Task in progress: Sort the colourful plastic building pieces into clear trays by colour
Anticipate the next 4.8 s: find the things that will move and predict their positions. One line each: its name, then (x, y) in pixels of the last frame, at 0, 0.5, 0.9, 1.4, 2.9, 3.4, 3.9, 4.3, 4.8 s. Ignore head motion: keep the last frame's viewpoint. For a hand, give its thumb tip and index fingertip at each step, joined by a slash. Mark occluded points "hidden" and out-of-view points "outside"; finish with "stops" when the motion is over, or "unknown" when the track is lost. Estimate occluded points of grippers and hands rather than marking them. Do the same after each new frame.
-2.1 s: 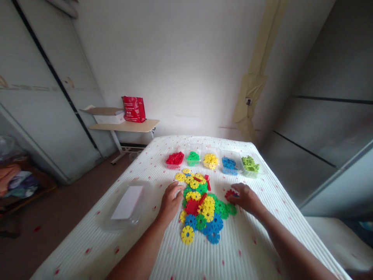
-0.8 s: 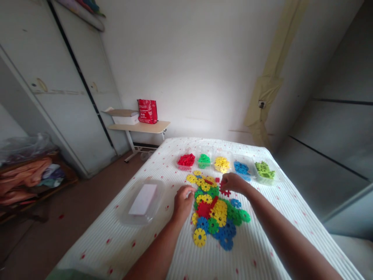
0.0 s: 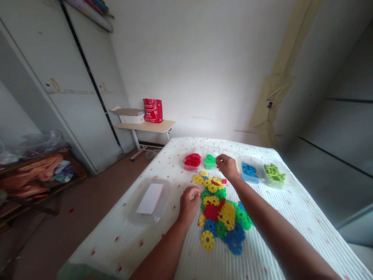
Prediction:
small red building pieces: (224, 181) (224, 181) (225, 181) (214, 183) hidden hidden hidden hidden hidden
bunch of red snowflake pieces: (212, 212) (212, 212) (212, 212) (212, 212) (212, 212) (211, 213) (219, 211) stops
left hand: (197, 195)/(201, 192) (198, 194)/(202, 193) (197, 194)/(201, 192) (197, 194)/(201, 192) (209, 209)/(208, 199) (208, 209)/(207, 205) (221, 208)/(225, 197) (221, 208)/(226, 201) (219, 208)/(227, 205)
right hand: (217, 162)/(215, 162) (239, 189)/(233, 185) (226, 180)/(221, 177) (212, 182)/(217, 183) (246, 194)/(243, 195) (244, 195)/(240, 196) stops

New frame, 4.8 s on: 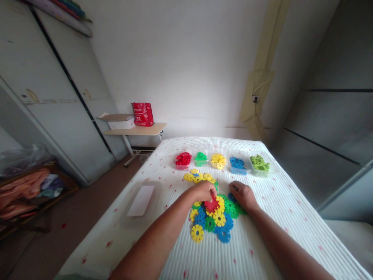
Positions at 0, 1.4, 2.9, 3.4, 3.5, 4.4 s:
bunch of red snowflake pieces: (211, 205) (182, 157) (187, 157) hidden hidden hidden
left hand: (209, 202)/(217, 198) (181, 153)/(180, 151) (182, 157)/(188, 156) (183, 190)/(189, 190) (181, 189)/(186, 188) (181, 188)/(186, 188)
right hand: (232, 187)/(229, 189) (231, 188)/(229, 189) (231, 188)/(229, 190) (227, 193)/(223, 191) (221, 202)/(217, 198) (217, 199)/(216, 194)

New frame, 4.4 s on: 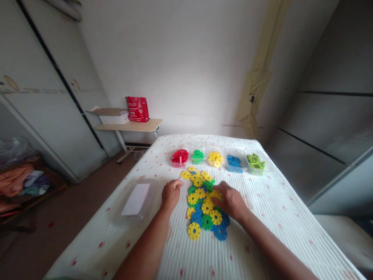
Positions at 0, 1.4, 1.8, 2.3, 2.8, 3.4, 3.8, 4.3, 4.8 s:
bunch of yellow snowflake discs: (215, 197) (213, 200) (209, 199) (208, 198) (210, 194) (215, 177) (216, 158) (216, 158) hidden
left hand: (178, 186)/(183, 186) (178, 186)/(183, 186) (178, 186)/(183, 186) (178, 185)/(183, 186) (178, 186)/(183, 186) (178, 186)/(183, 186) (179, 185)/(183, 185) (178, 186)/(184, 186) (192, 194)/(191, 188)
right hand: (214, 197)/(213, 192) (215, 208)/(205, 198) (212, 203)/(207, 195) (210, 202)/(207, 195) (212, 197)/(210, 192) (213, 178)/(211, 177) (215, 152)/(217, 144) (239, 178)/(238, 182) (240, 182)/(239, 183)

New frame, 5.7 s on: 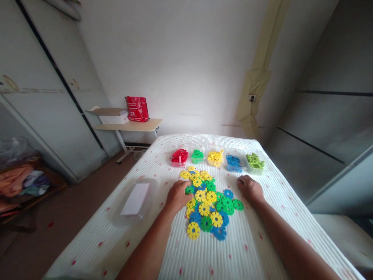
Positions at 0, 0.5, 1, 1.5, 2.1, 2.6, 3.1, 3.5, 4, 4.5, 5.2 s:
green snowflake discs: (190, 190) (223, 199) (229, 203) (239, 203) (216, 170) (199, 154) (199, 154) hidden hidden hidden hidden
blue snowflake disc: (228, 194) (228, 194) (228, 194) (228, 194) (228, 194) (228, 194) (228, 194) (228, 193) (227, 192) (227, 189) (217, 185)
left hand: (189, 194)/(190, 186) (224, 203)/(226, 194) (228, 208)/(226, 201) (237, 208)/(237, 200) (216, 173)/(217, 166) (196, 156)/(199, 151) (179, 187)/(183, 188) stops
right hand: (239, 181)/(238, 183) (239, 181)/(238, 183) (239, 181)/(238, 183) (246, 177)/(242, 178) (245, 178)/(242, 178) (244, 178)/(241, 178) (243, 179)/(240, 179) (230, 189)/(229, 187) (226, 197)/(226, 189) (227, 193)/(226, 186) (198, 188)/(200, 181)

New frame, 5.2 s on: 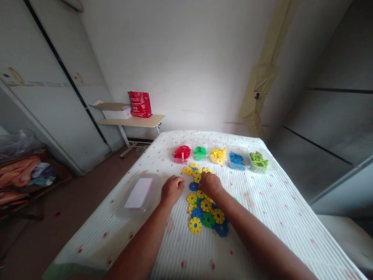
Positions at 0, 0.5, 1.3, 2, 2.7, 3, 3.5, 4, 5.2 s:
blue snowflake disc: (219, 182) (212, 179) (226, 166) (238, 155) hidden hidden hidden hidden hidden
blue snowflake disc: (194, 187) (194, 187) (191, 187) (238, 155) hidden hidden hidden hidden hidden
bunch of yellow snowflake discs: (192, 198) (192, 198) (192, 198) (192, 198) (192, 198) (192, 198) (191, 199) (189, 195) (205, 201)
left hand: (181, 183)/(184, 183) (180, 183)/(184, 183) (178, 179)/(181, 178) (178, 181)/(181, 179) (178, 182)/(182, 180) (189, 195)/(191, 190) (190, 207)/(194, 195) (188, 201)/(191, 194) (205, 208)/(209, 198)
right hand: (200, 185)/(203, 177) (212, 184)/(208, 178) (193, 191)/(191, 185) (236, 157)/(238, 151) (238, 180)/(236, 182) stops

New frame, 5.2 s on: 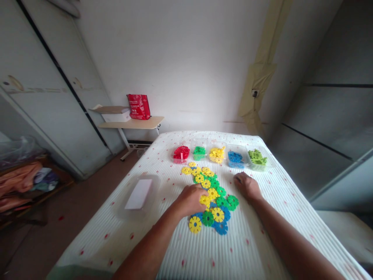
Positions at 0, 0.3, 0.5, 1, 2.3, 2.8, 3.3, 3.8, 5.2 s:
bunch of yellow snowflake discs: (205, 200) (205, 203) (204, 201) (211, 192) (217, 149) (217, 153) hidden hidden hidden
left hand: (204, 207)/(208, 197) (202, 211)/(208, 203) (203, 210)/(207, 200) (209, 197)/(213, 189) (215, 149)/(215, 140) (191, 170)/(196, 169) (176, 183)/(181, 182) stops
right hand: (237, 179)/(235, 181) (237, 179)/(235, 181) (237, 179)/(234, 181) (236, 179)/(235, 181) (236, 179)/(234, 181) (236, 179)/(234, 182) (236, 180)/(234, 181) (236, 181)/(233, 183) (218, 226)/(213, 215)

